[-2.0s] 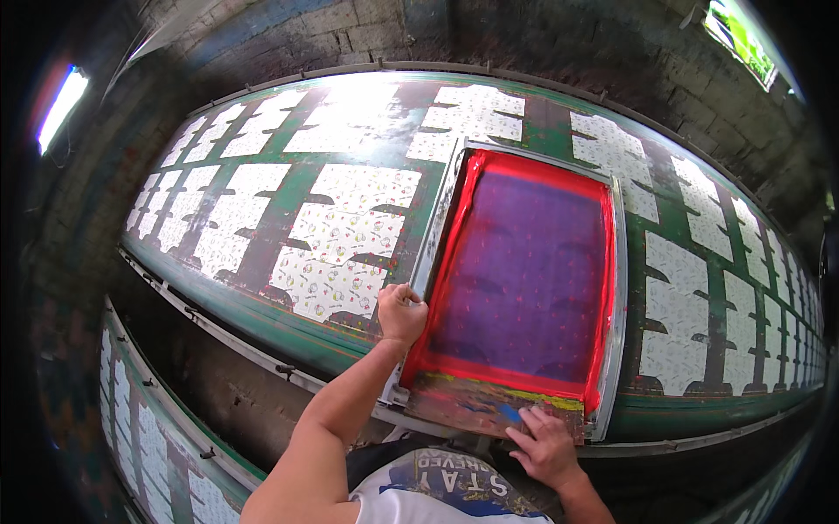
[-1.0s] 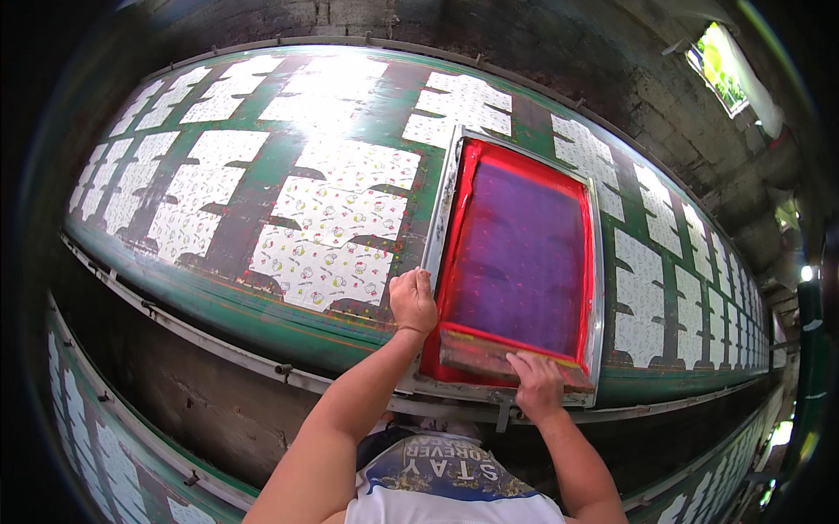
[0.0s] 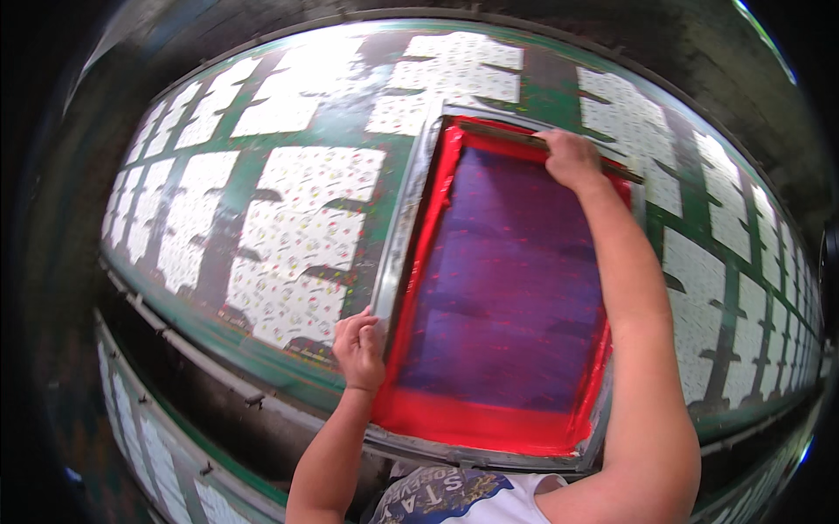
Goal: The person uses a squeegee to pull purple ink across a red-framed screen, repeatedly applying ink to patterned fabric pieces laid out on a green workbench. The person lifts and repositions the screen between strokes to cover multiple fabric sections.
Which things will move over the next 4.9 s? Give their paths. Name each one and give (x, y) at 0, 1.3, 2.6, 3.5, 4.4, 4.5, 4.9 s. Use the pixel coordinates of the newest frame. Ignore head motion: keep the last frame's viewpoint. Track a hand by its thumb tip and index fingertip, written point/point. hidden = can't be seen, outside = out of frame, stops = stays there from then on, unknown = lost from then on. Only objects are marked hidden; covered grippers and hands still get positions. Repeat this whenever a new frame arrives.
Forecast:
metal printing screen with red border and purple mesh: (509, 282) (516, 300) (524, 293) (639, 306) (686, 336) (686, 337) (678, 327)
paint-stained wooden squeegee: (551, 148) (507, 405) (640, 447) (640, 447) (640, 447) (640, 447) (648, 442)
left hand: (367, 323)/(374, 320) (403, 304)/(393, 294) (369, 308)/(364, 285) (483, 325)/(478, 321) (586, 365)/(587, 364) (586, 365)/(586, 364) (598, 360)/(599, 356)
right hand: (557, 150)/(538, 137) (497, 439)/(484, 425) (586, 411)/(599, 389) (674, 404)/(679, 391) (703, 414)/(709, 401) (702, 416)/(710, 402) (671, 457)/(670, 448)

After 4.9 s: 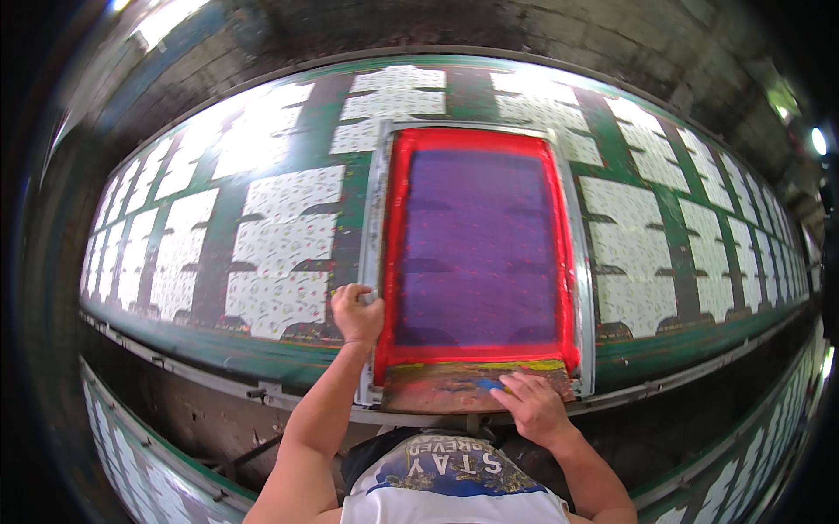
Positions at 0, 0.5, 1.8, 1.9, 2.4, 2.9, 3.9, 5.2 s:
metal printing screen with red border and purple mesh: (477, 252) (469, 251) (470, 244) (468, 243) (472, 253) (475, 264) (472, 251) (541, 245)
paint-stained wooden squeegee: (477, 388) (494, 372) (480, 141) (478, 140) (483, 173) (491, 304) (486, 387) (486, 387)
left hand: (373, 299)/(367, 293) (387, 295)/(380, 286) (365, 292)/(367, 298) (367, 293)/(367, 298) (367, 292)/(362, 290) (374, 281)/(367, 276) (358, 291)/(352, 273) (403, 287)/(397, 280)
right hand: (510, 404)/(495, 389) (503, 378)/(484, 366) (485, 143)/(468, 136) (483, 141)/(467, 133) (485, 176)/(473, 172) (493, 308)/(473, 300) (571, 370)/(567, 342) (629, 334)/(629, 320)

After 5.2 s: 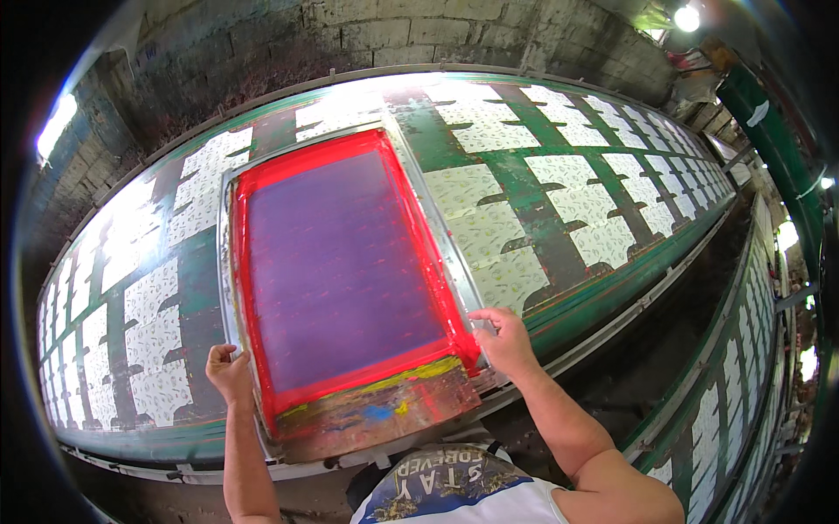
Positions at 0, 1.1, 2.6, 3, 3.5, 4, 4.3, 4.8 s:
metal printing screen with red border and purple mesh: (338, 275) (464, 242) (457, 243) (454, 246) (452, 243) (455, 245) (461, 243) (465, 249)
paint-stained wooden squeegee: (380, 411) (380, 411) (510, 324) (457, 211) (431, 147) (442, 184) (469, 248) (511, 331)
left hand: (243, 354)/(233, 350) (379, 324)/(373, 324) (401, 314)/(387, 304) (400, 320)/(384, 313) (402, 326)/(384, 317) (397, 323)/(382, 316) (398, 316)/(382, 310) (401, 308)/(385, 301)
right hand: (476, 333)/(473, 317) (578, 297)/(574, 285) (523, 327)/(505, 320) (469, 210)/(452, 205) (437, 146)/(427, 142) (455, 180)/(442, 178) (487, 247)/(472, 246) (534, 351)/(512, 346)

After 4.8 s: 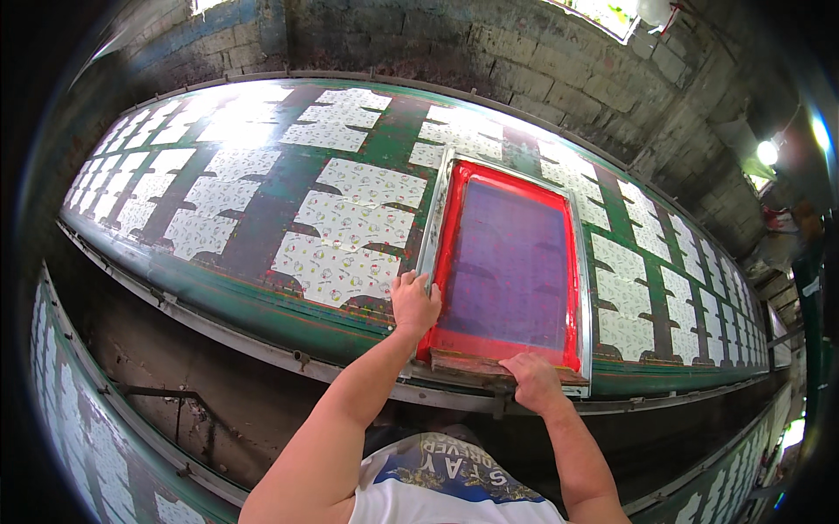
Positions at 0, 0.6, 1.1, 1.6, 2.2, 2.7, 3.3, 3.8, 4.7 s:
metal printing screen with red border and purple mesh: (509, 269) (503, 273) (506, 275) (506, 272) (569, 269) (617, 294) (621, 299) (617, 301) (624, 297)
paint-stained wooden squeegee: (509, 368) (465, 379) (462, 401) (462, 401) (462, 401) (462, 401) (462, 401) (568, 406) (616, 387)
left hand: (434, 286)/(425, 275) (411, 291)/(407, 273) (407, 292)/(406, 277) (409, 298)/(408, 284) (453, 291)/(451, 281) (548, 322)/(547, 317) (564, 327)/(564, 323) (563, 328)/(564, 324) (580, 327)/(578, 323)
right hand: (520, 379)/(505, 363) (548, 396)/(538, 373) (579, 367)/(583, 348) (583, 360)/(586, 347) (622, 350)/(624, 339) (655, 365)/(655, 357) (662, 368)/(662, 359) (642, 406)/(640, 391) (640, 385)/(633, 375)

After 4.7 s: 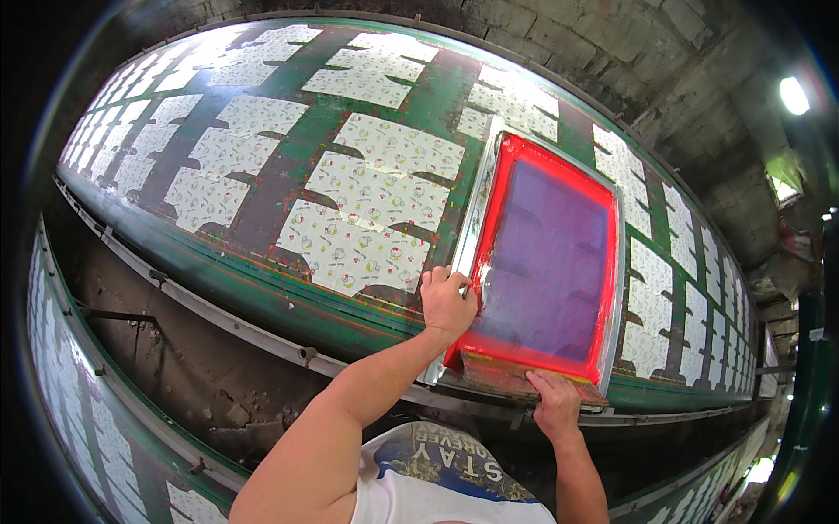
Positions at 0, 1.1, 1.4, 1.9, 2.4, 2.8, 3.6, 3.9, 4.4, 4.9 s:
metal printing screen with red border and purple mesh: (543, 262) (536, 258) (537, 261) (547, 264) (545, 269) (547, 268) (542, 274) (541, 273) (554, 270) (613, 284)
paint-stained wooden squeegee: (534, 379) (567, 175) (567, 177) (547, 252) (534, 354) (513, 357) (469, 385) stops
left hand: (468, 289)/(465, 283) (464, 289)/(454, 283) (465, 290)/(455, 285) (463, 280)/(454, 280) (470, 275)/(459, 264) (460, 274)/(451, 257) (439, 278)/(433, 260) (442, 283)/(439, 264) (436, 283)/(431, 268) (504, 287)/(504, 279)
right hand: (543, 391)/(532, 375) (574, 174)/(570, 160) (575, 177)/(572, 164) (570, 254)/(560, 245) (546, 379)/(536, 366) (513, 412)/(524, 383) (597, 378)/(604, 360) (597, 372)/(603, 355) (608, 368)/(610, 358) (644, 363)/(645, 355)

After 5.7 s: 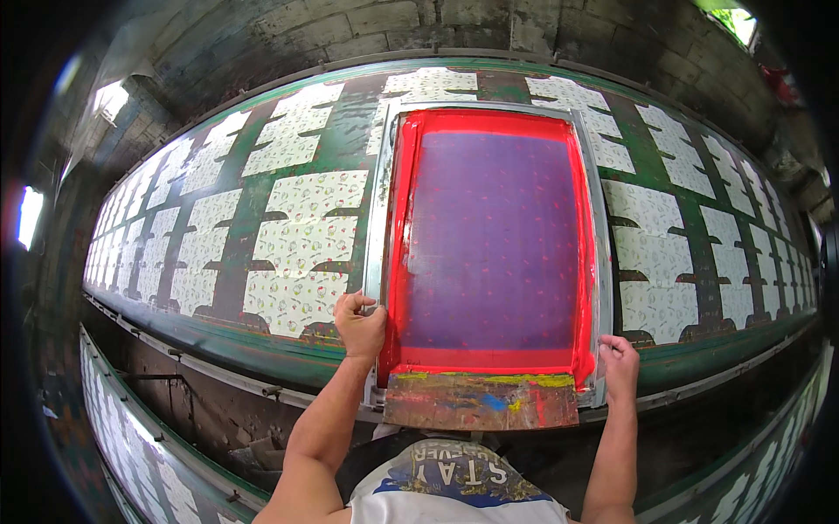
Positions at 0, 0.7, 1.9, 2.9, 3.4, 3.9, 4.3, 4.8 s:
paint-stained wooden squeegee: (481, 401) (482, 402) (493, 329) (496, 147) (500, 234) (498, 377) (496, 395) (506, 400)
left hand: (377, 308)/(370, 307) (386, 304)/(369, 289) (389, 273)/(380, 264) (373, 284)/(368, 276) (505, 461)/(509, 452) outside outside (608, 520)/(610, 508)
right hand: (601, 349)/(600, 340) (514, 432)/(504, 409) (493, 332)/(478, 317) (494, 146)/(485, 145) (499, 238)/(486, 233) (499, 381)/(483, 367) (473, 426)/(476, 389) (589, 406)/(595, 379)

